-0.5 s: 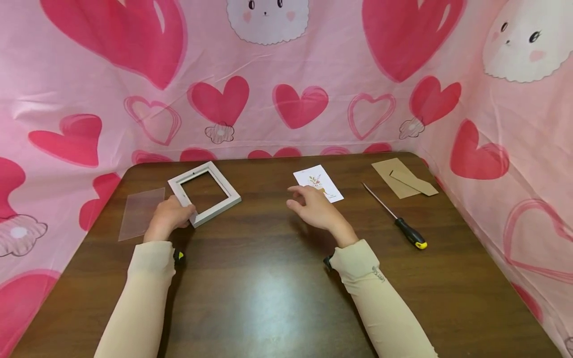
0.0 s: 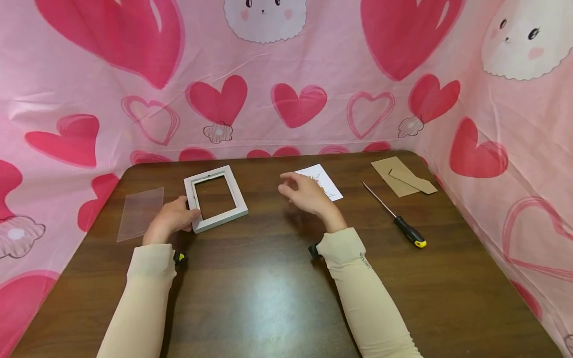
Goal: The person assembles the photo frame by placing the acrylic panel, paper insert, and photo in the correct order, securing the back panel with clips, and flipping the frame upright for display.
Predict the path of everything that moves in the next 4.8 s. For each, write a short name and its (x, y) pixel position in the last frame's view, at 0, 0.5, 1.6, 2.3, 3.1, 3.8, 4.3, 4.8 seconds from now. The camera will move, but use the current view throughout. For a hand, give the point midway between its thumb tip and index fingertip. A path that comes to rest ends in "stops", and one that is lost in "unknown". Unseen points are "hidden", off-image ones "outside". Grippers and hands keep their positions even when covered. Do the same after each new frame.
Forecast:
white photo frame: (215, 197) (229, 201) (248, 204) (261, 206) (266, 207) stops
left hand: (190, 209) (203, 210) (226, 211) (239, 211) (243, 211) (245, 211) (242, 210) (182, 194)
right hand: (279, 184) (282, 188) (283, 201) (284, 203) (288, 205) stops

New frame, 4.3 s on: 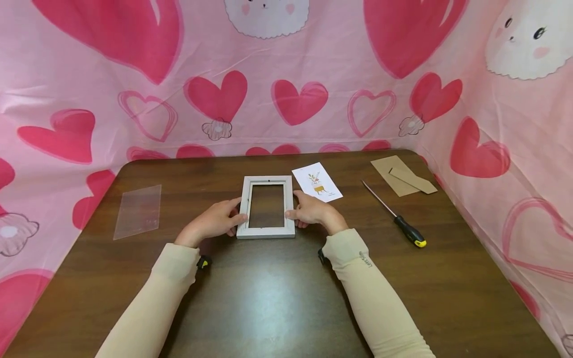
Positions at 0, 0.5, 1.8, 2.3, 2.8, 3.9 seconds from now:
clear acrylic panel: (138, 211) (138, 211) (145, 210) (153, 205) (161, 201) (241, 189)
left hand: (242, 209) (180, 192) (125, 220) unknown

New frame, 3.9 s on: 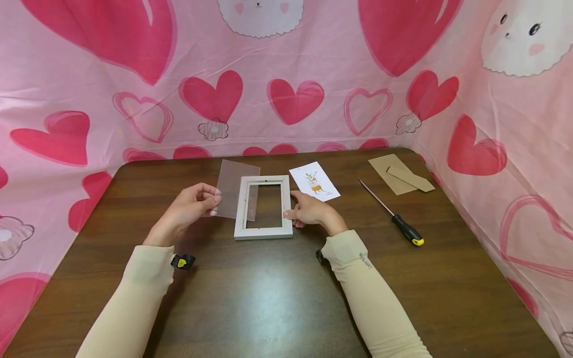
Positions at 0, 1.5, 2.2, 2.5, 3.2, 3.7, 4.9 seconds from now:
clear acrylic panel: (236, 190) (263, 206) stops
left hand: (218, 197) (247, 208) (248, 203) (248, 202) (251, 202) (251, 204) (250, 207)

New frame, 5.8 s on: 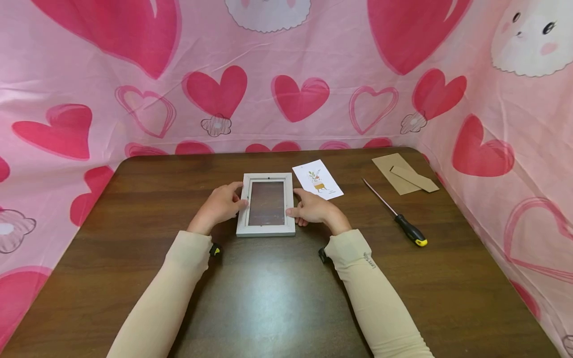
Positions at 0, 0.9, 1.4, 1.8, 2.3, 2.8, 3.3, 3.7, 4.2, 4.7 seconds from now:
right hand: (289, 201) (289, 201) (288, 201) (289, 201) (290, 199) (312, 184) (312, 188) stops

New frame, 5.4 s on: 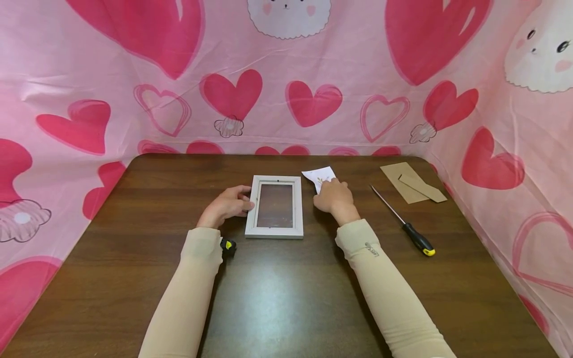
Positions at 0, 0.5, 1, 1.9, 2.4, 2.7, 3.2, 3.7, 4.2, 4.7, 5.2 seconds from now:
white photo card with deer drawing: (322, 180) (324, 174) (327, 179) (309, 172) (293, 182) (288, 189) (283, 197) (282, 199) (281, 200) stops
right hand: (324, 195) (332, 181) (337, 178) (316, 175) (300, 184) (294, 191) (291, 195) stops

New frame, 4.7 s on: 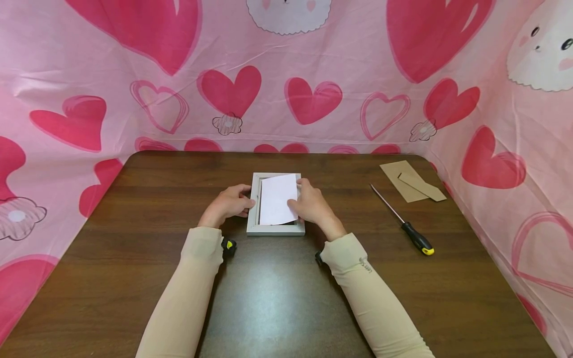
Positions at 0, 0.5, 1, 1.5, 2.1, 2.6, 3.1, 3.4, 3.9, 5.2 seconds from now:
right hand: (293, 191) (291, 194) (286, 198) (283, 201) (282, 203) (283, 203) (283, 203) (283, 203) (283, 203) (343, 170)

